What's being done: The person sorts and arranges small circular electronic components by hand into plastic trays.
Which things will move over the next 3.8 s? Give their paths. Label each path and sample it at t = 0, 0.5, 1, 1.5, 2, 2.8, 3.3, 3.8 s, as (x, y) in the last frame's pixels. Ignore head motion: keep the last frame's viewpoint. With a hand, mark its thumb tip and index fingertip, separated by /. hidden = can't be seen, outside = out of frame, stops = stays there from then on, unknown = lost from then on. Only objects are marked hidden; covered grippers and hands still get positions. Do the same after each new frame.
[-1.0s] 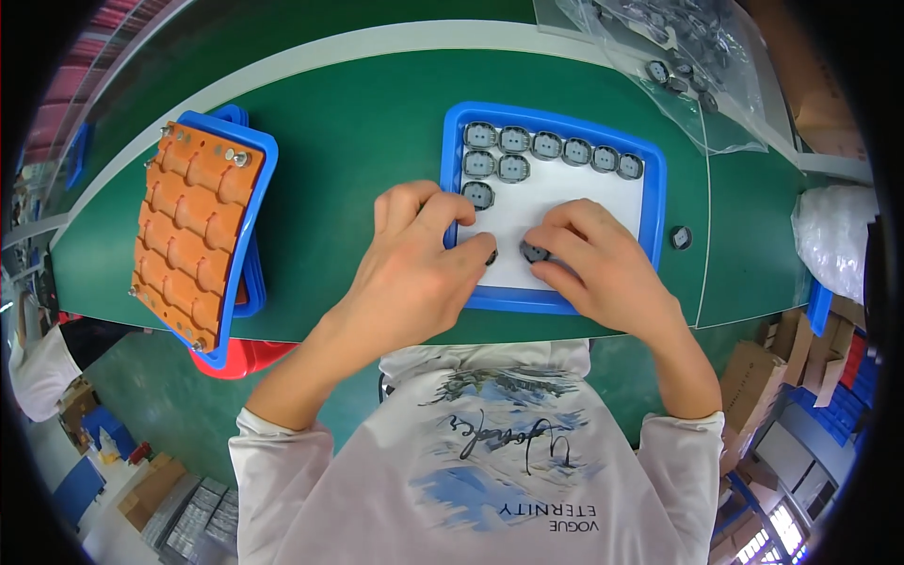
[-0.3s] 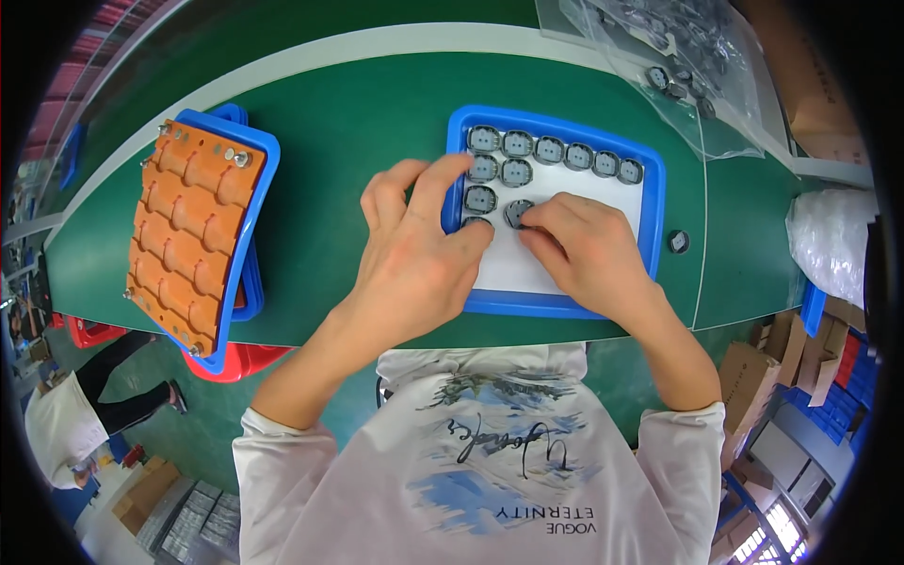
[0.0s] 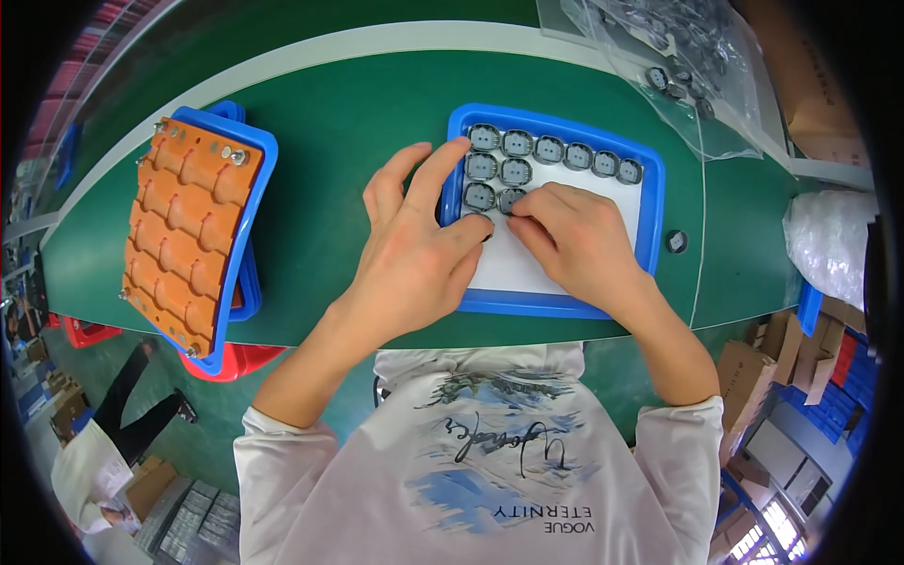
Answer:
small round grey component: (677, 242) (677, 242) (573, 263) (506, 232) (508, 231) (512, 231) (512, 231) hidden
right hand: (517, 225)/(524, 217) (683, 251)/(685, 234) (581, 277)/(589, 267) (516, 255)/(518, 247) (518, 254)/(519, 212) (666, 147)/(671, 118) (685, 102)/(690, 92) (736, 159)/(729, 136)

